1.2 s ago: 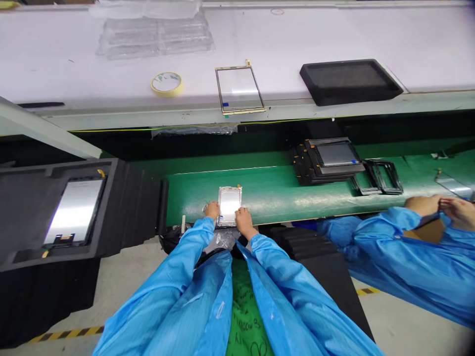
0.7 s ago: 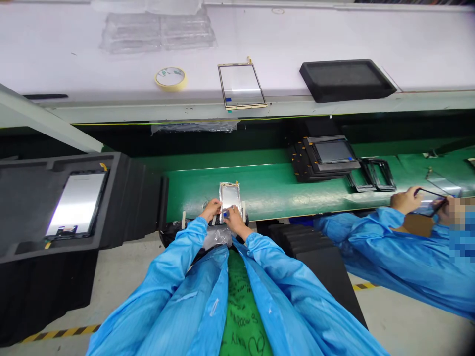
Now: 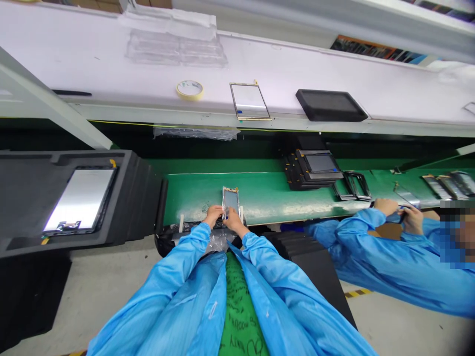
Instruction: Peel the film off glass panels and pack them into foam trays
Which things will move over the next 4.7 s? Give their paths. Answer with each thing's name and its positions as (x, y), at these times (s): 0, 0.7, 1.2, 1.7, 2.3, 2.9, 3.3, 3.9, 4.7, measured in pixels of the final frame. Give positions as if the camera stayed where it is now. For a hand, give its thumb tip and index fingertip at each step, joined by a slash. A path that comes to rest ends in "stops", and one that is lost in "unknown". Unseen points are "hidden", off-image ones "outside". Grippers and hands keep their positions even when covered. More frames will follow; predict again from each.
thin-framed glass panel: (231, 203) (235, 202) (234, 203) (233, 204) (232, 205) (227, 216) (218, 224) (206, 248) (207, 265)
clear protective film: hidden hidden hidden hidden hidden (227, 215) (217, 224) (265, 194) hidden
left hand: (225, 206)/(224, 207) (224, 205)/(223, 205) (235, 225)/(235, 212) (233, 225)/(233, 211) (232, 225)/(228, 212) (223, 216)/(228, 220) (204, 223)/(217, 223) (193, 256)/(203, 243) (194, 275)/(200, 264)
right hand: (225, 221)/(226, 209) (233, 212)/(235, 215) (231, 215)/(232, 216) (237, 226)/(229, 218) (236, 221)/(228, 212) (224, 241)/(223, 235) (214, 249)/(213, 249) (284, 198)/(283, 197) unknown

